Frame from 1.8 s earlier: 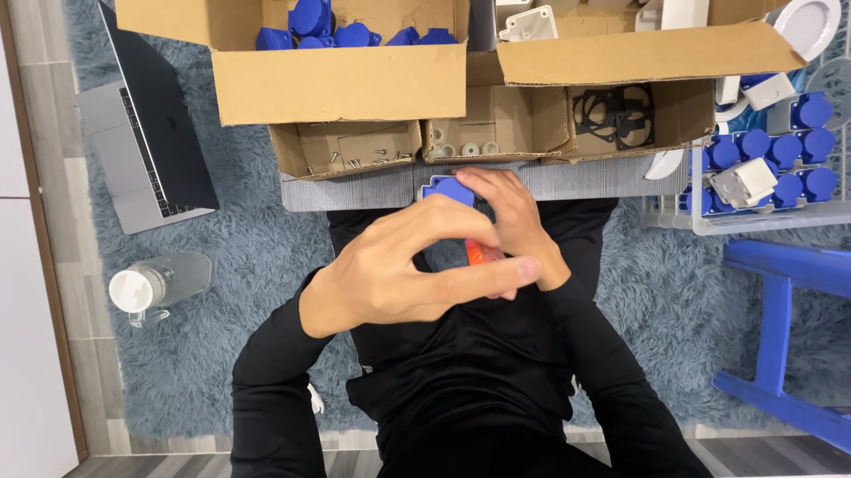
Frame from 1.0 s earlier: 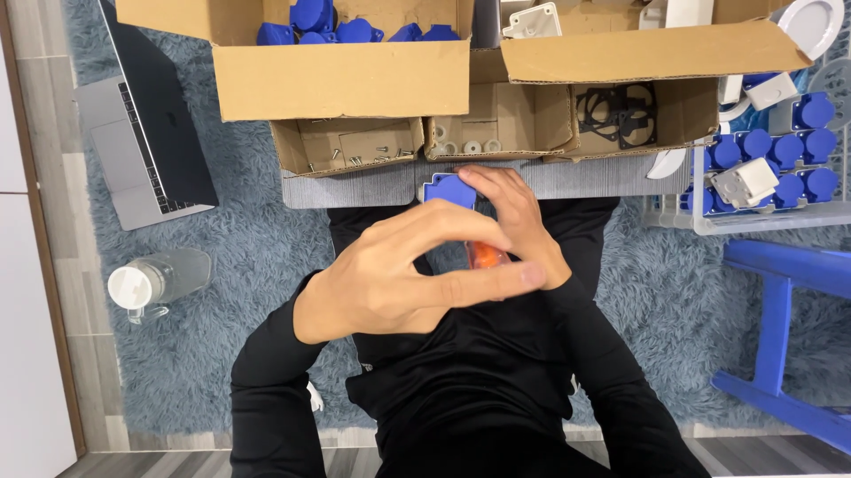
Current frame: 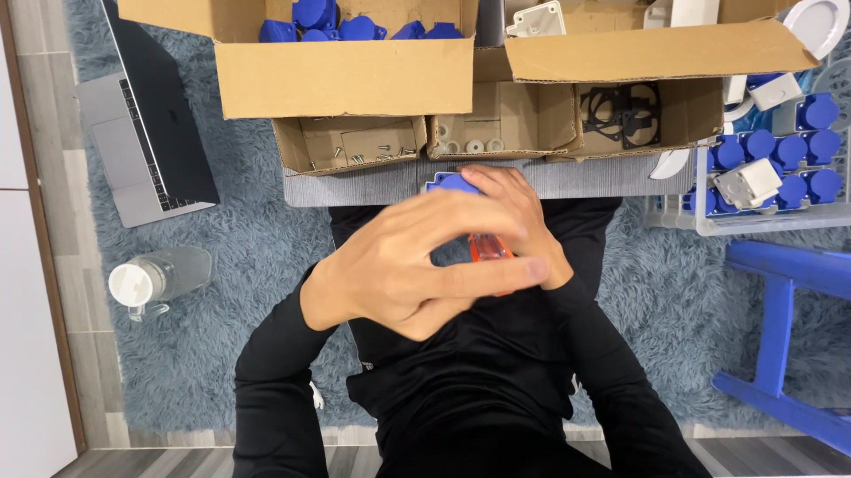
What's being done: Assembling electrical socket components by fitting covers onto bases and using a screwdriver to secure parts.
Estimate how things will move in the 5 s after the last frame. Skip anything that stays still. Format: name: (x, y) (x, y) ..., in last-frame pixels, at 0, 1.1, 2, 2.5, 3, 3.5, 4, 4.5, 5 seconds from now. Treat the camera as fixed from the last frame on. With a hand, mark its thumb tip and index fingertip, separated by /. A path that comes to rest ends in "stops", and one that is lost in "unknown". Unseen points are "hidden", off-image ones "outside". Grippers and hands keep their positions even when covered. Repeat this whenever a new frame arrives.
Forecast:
orange-handled screwdriver: (487, 246) (484, 244) (482, 254) (493, 244) (493, 286) (476, 319) (250, 214) (272, 143) (279, 137)
left hand: (475, 292)/(529, 278) (467, 276)/(527, 286) (488, 272)/(511, 262) (497, 277)/(537, 283) (496, 293)/(534, 324) (521, 325)/(507, 356) (270, 247)/(85, 311) (298, 149)/(218, 151) (307, 140)/(244, 140)

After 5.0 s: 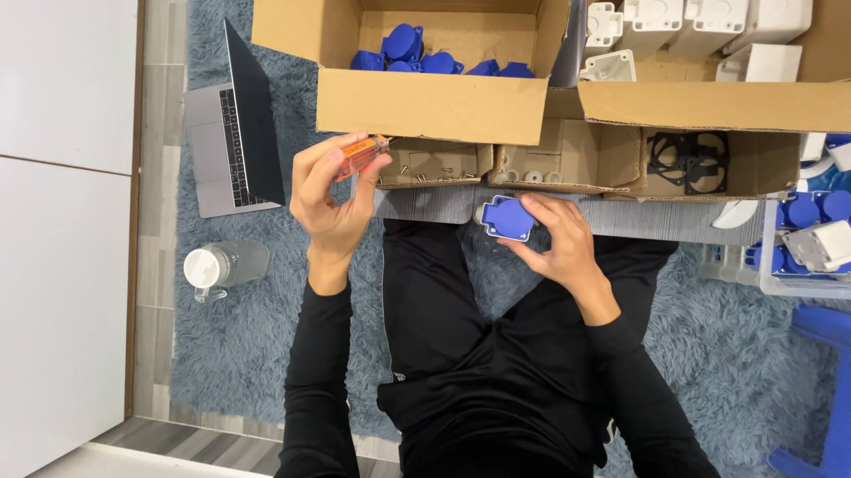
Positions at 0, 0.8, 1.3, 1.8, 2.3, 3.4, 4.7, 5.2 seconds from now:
orange-handled screwdriver: (366, 149) (369, 239) (402, 255) (401, 259) (409, 258) (371, 261) (461, 253) (472, 250)
small silver screw: hidden (526, 218) (551, 251) (544, 258) (545, 254) (499, 253) (518, 227) (517, 224)
left hand: (387, 154)/(340, 148) (345, 265)/(235, 251) (375, 275)/(285, 245) (375, 278)/(286, 249) (385, 276)/(302, 252) (350, 278)/(262, 259) (467, 278)/(438, 267) (475, 268)/(461, 257)
right hand: (502, 236)/(523, 196) (505, 245)/(532, 197) (532, 257)/(549, 242) (535, 256)/(542, 253) (542, 250)/(545, 253) (509, 250)/(499, 200) (483, 240)/(527, 182) (497, 231)/(508, 198)

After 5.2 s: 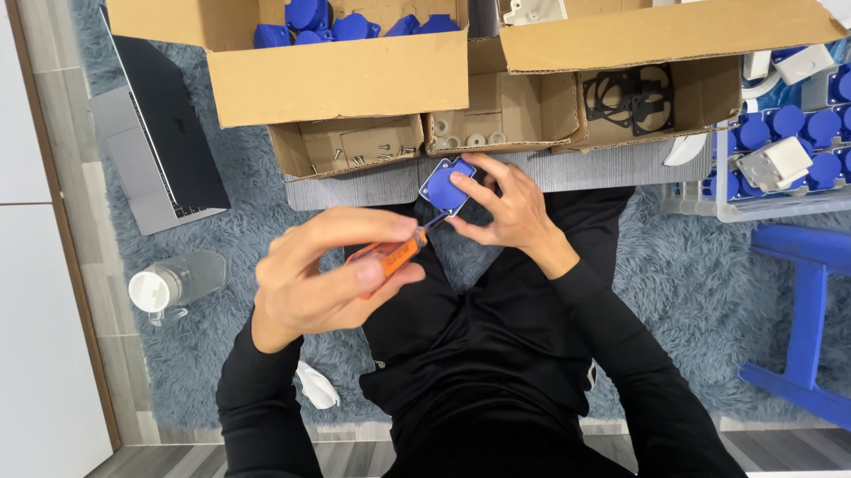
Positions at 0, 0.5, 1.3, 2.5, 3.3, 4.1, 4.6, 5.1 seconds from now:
orange-handled screwdriver: (404, 250) (416, 236) (420, 246) (412, 261) (415, 259) (423, 262) (419, 264) (426, 269)
left hand: (416, 265)/(388, 264) (446, 270)/(416, 244) (453, 269)/(430, 256) (424, 283)/(432, 282) (418, 278)/(441, 282) (462, 283)/(426, 256) (419, 276)/(451, 287) (424, 291)/(454, 297)

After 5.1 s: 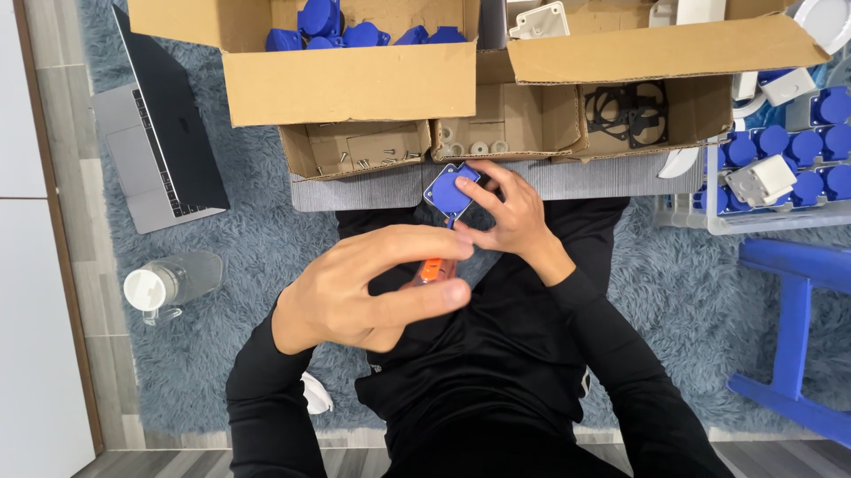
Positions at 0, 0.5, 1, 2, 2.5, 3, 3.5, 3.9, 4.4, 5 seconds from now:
orange-handled screwdriver: (435, 267) (438, 245) (438, 250) (443, 259) (429, 242) (437, 248) (429, 230) (429, 226) (444, 252) (455, 238)
left hand: (431, 290)/(463, 294) (450, 262)/(445, 255) (460, 281)/(427, 241) (417, 257)/(446, 247) (463, 259)/(446, 255) (476, 299)/(454, 259) (420, 243)/(440, 245) (452, 226)/(437, 196) (442, 256)/(464, 217) (422, 251)/(438, 236)

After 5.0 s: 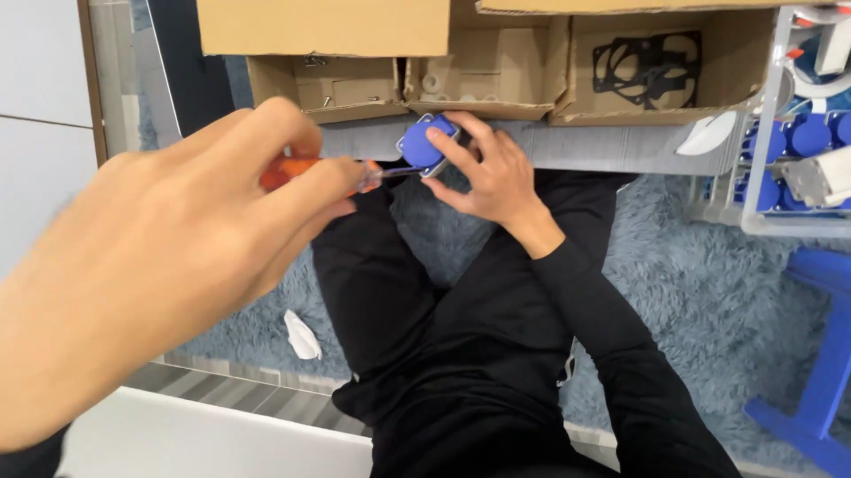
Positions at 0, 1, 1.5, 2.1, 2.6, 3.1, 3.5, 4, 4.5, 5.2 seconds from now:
orange-handled screwdriver: (356, 175) (385, 166) (377, 168) (324, 124) (366, 118) (299, 156) (301, 151) (303, 144) (305, 137) (326, 168)
blue-covered socket with white base: (428, 143) (430, 142) (435, 154) (500, 137) (472, 150) (443, 163) (439, 164) (453, 161) (445, 162) (448, 154)
left hand: (315, 186)/(329, 168) (317, 175)/(357, 197) (340, 154)/(325, 160) (360, 114)/(336, 127) (375, 112)/(372, 105) (332, 135)/(288, 139) (296, 215)/(300, 205) (347, 144)/(300, 144) (340, 165)/(309, 167) (334, 171)/(347, 125)
right hand: (433, 166)/(430, 128) (436, 169)/(435, 128) (444, 179)/(441, 139) (464, 157)/(469, 134) (459, 166)/(458, 143) (456, 181)/(450, 161) (449, 183)/(447, 159) (454, 182)/(454, 159) (449, 184)/(450, 157) (462, 168)/(456, 150)

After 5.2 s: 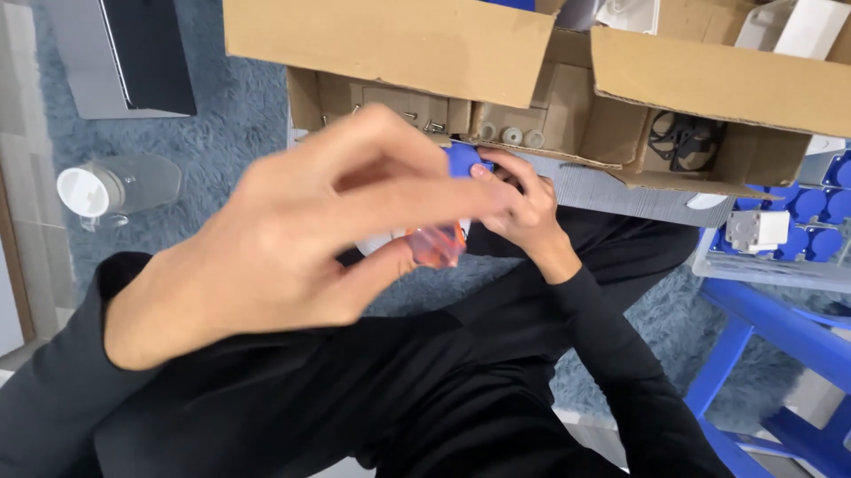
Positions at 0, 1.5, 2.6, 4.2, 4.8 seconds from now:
orange-handled screwdriver: (437, 242) (412, 187) (304, 171) hidden (288, 138)
blue-covered socket with white base: (464, 163) hidden (460, 172) (452, 191) (452, 191)
left hand: (429, 234)/(491, 208) (396, 215)/(516, 192) (311, 188)/(280, 155) unknown
right hand: (474, 178)/(477, 164) (472, 190)/(486, 184) (464, 186)/(476, 169) (656, 246)/(674, 234) (656, 228)/(679, 220)

